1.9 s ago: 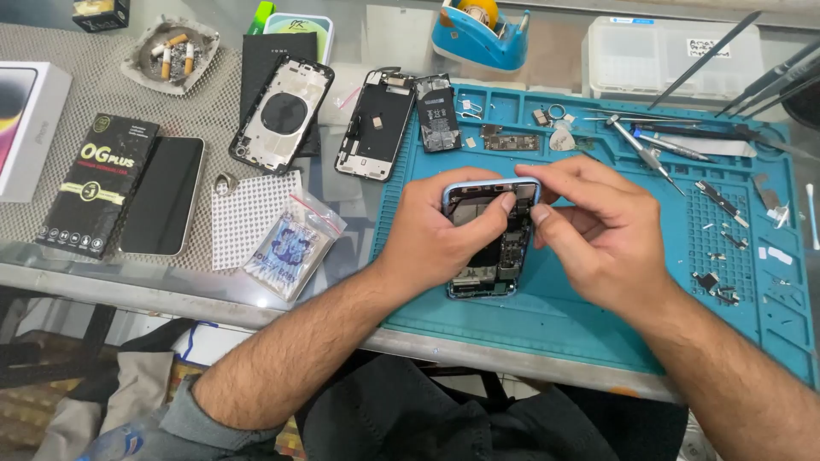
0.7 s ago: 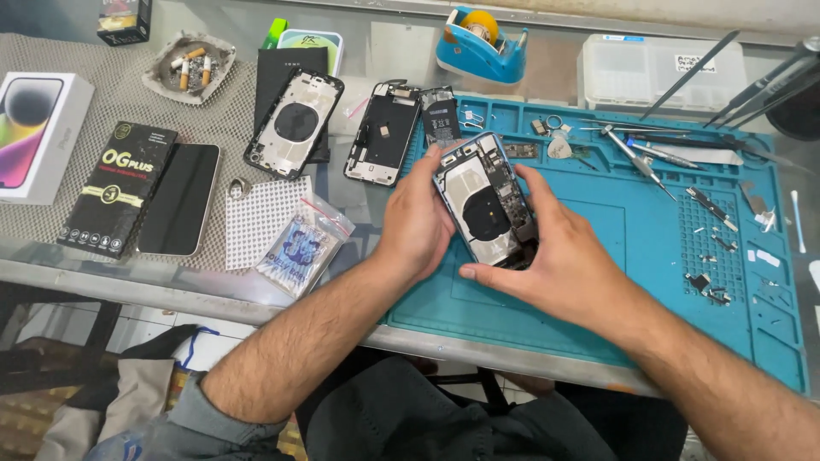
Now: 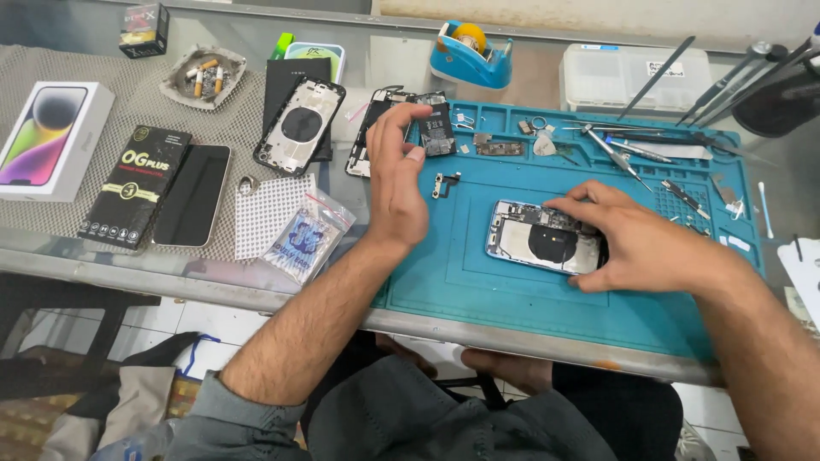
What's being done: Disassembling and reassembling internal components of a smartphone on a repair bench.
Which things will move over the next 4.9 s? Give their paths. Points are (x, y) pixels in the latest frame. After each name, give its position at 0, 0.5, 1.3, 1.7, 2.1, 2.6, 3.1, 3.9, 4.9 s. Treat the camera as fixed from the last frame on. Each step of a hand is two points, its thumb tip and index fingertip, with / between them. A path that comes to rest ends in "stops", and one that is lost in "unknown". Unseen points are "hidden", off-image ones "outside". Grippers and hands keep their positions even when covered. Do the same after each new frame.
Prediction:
silver precision screwdriver: (615, 156) (615, 156) (615, 156) (615, 156) (615, 156) (615, 156) (615, 156) (615, 155) (583, 112)
left hand: (416, 161)/(430, 114) (431, 176)/(447, 136) (470, 207)/(487, 197) (461, 202)/(479, 195) (444, 182)/(467, 177) (475, 200)/(470, 204) (469, 184)/(466, 190) (450, 160)/(452, 157) (502, 228)/(499, 175)
right hand: (574, 286)/(545, 203) (564, 278)/(547, 195) (582, 224)/(574, 179) (631, 180)/(619, 156) (634, 175)/(633, 155) (629, 171)/(638, 150) (620, 170)/(628, 151) (617, 169)/(619, 152) (566, 133)/(639, 61)

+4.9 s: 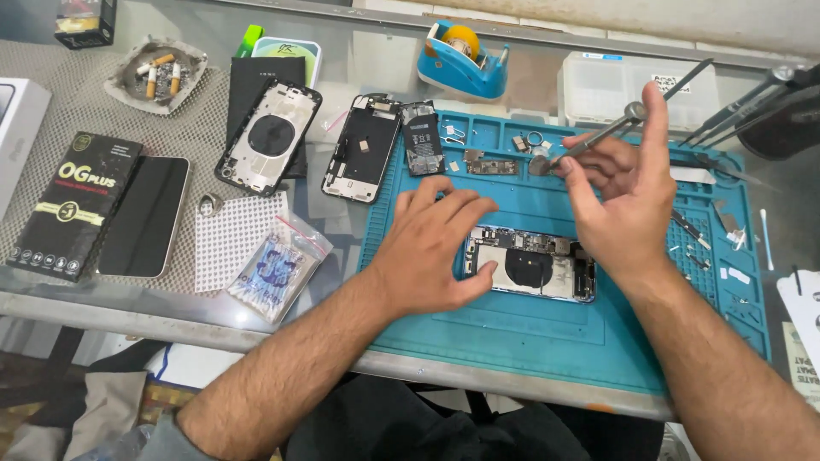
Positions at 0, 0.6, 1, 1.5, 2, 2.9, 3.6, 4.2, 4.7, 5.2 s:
silver precision screwdriver: (587, 143) (576, 145) (566, 149) (552, 151) (531, 158) (541, 168) (539, 184) (539, 185) (522, 192) (511, 198)
left hand: (493, 268)/(492, 209) (493, 264)/(483, 218) (489, 253)/(473, 219) (454, 247)/(462, 215) (454, 245)/(458, 218) (485, 216)/(484, 207) (483, 215)/(479, 210) (485, 219)/(481, 214) (459, 216)/(472, 206) (456, 222)/(467, 211)
right hand: (566, 163)/(653, 92) (554, 169)/(624, 99) (543, 171)/(603, 106) (533, 172)/(580, 116) (517, 179)/(550, 131) (525, 188)/(577, 113) (517, 209)/(575, 141) (513, 213)/(574, 142) (501, 221)/(530, 157) (496, 224)/(518, 162)

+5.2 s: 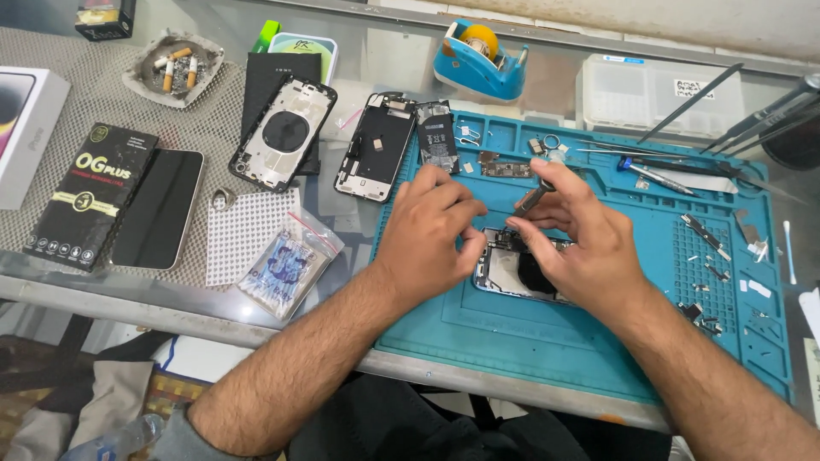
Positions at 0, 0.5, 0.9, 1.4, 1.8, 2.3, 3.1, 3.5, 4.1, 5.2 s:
left hand: (470, 225)/(481, 214) (470, 227)/(482, 215) (472, 229)/(480, 216) (470, 228)/(481, 217) (470, 228)/(480, 217) (469, 229)/(479, 218) (467, 228)/(479, 218) (467, 229)/(479, 217) (510, 291)/(494, 215) (501, 308)/(491, 225)
right hand: (511, 228)/(537, 165) (504, 229)/(529, 175) (510, 225)/(526, 182) (527, 218)/(535, 181) (519, 220)/(535, 186) (519, 224)/(527, 188) (514, 226)/(528, 184) (513, 229)/(527, 187) (515, 227)/(530, 185) (522, 222)/(532, 187)

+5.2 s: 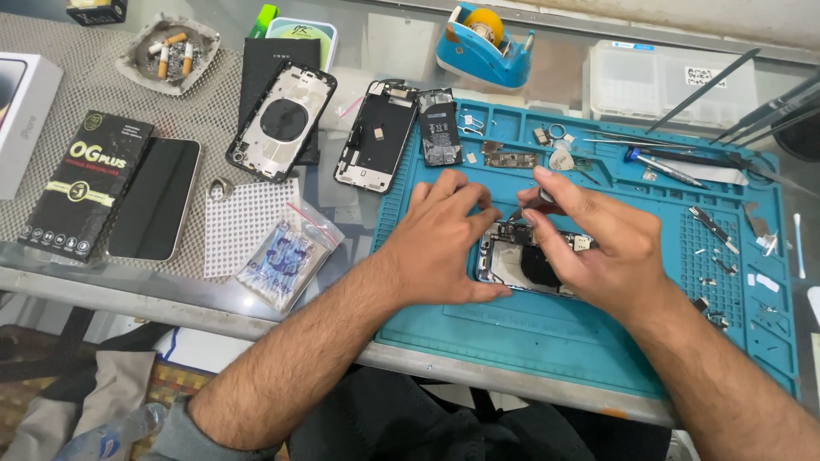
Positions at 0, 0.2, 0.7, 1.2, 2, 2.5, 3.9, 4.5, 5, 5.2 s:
silver precision screwdriver: (530, 205) (528, 208) (605, 166) (640, 152) (539, 200) (526, 208) (541, 201) (481, 174) (472, 164) (472, 166)
long metal tweezers: (703, 90) (703, 90) (703, 90) (703, 90) (703, 90) (703, 90) (703, 90) (695, 92) (716, 84) (683, 114)
left hand: (505, 300)/(495, 216) (506, 300)/(494, 215) (505, 301)/(501, 216) (505, 304)/(503, 217) (507, 302)/(490, 225) (507, 302)/(495, 220) (522, 249)/(526, 182) (484, 204)/(485, 176) (480, 193)/(474, 159) (484, 192)/(478, 162)
right hand: (528, 212)/(539, 176) (524, 216)/(532, 178) (577, 186)/(684, 103) (610, 165)/(651, 131) (519, 223)/(551, 166) (519, 224)/(531, 177) (519, 228)/(563, 162) (653, 123)/(668, 127) (676, 107)/(679, 113) (614, 148)/(608, 141)

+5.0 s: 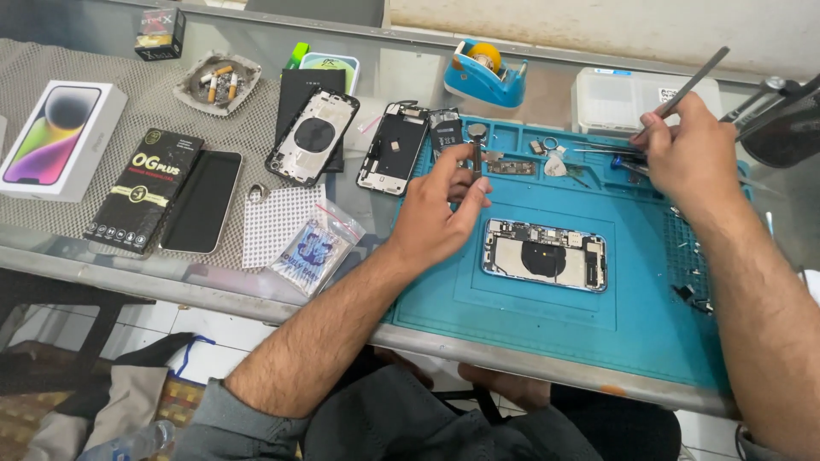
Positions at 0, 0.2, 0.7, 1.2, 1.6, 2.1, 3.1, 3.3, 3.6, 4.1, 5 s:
silver precision screwdriver: (477, 160) (477, 161) (479, 162) (481, 162) (482, 162) (483, 164) (486, 166) (487, 167) (487, 168) (487, 168) (504, 182)
long metal tweezers: (679, 96) (648, 116) (561, 193) (559, 193) (557, 192) (554, 206) (552, 198) stops
left hand: (484, 184)/(478, 156) (487, 182)/(482, 159) (485, 180)/(487, 161) (487, 179)/(486, 162) (488, 179)/(488, 162) (488, 180)/(488, 162) (492, 183)/(492, 164) (493, 183)/(491, 163) (494, 184)/(492, 165) (495, 184)/(493, 165) (512, 194)/(512, 177)
right hand: (650, 117)/(653, 123) (596, 149)/(592, 144) (527, 212)/(524, 204) (528, 212)/(524, 206) (527, 212)/(524, 209) stops

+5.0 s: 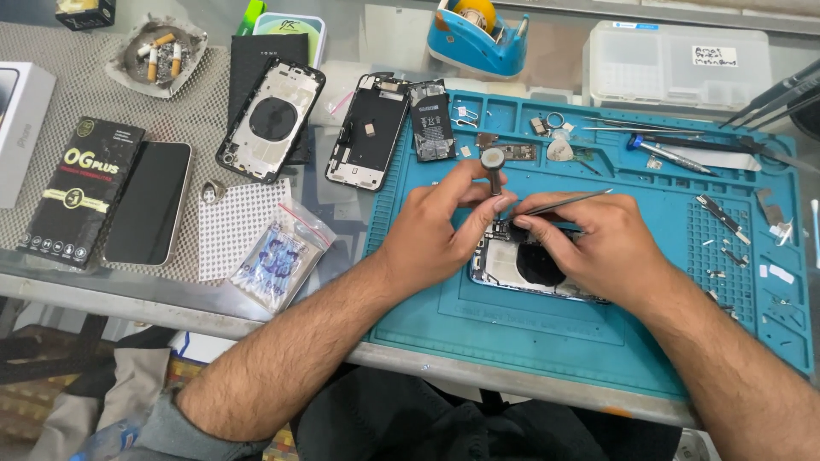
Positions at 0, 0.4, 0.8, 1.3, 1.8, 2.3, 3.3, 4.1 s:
silver precision screwdriver: (495, 184) (500, 189) (501, 188) (509, 200) (509, 205) (513, 200) (518, 211) (512, 209)
left hand: (504, 200)/(505, 178) (506, 202)/(511, 179) (508, 202)/(512, 179) (511, 209)/(514, 189) (509, 214)/(517, 192) (508, 214)/(535, 163) (522, 221)/(552, 183) (515, 215)/(542, 179)

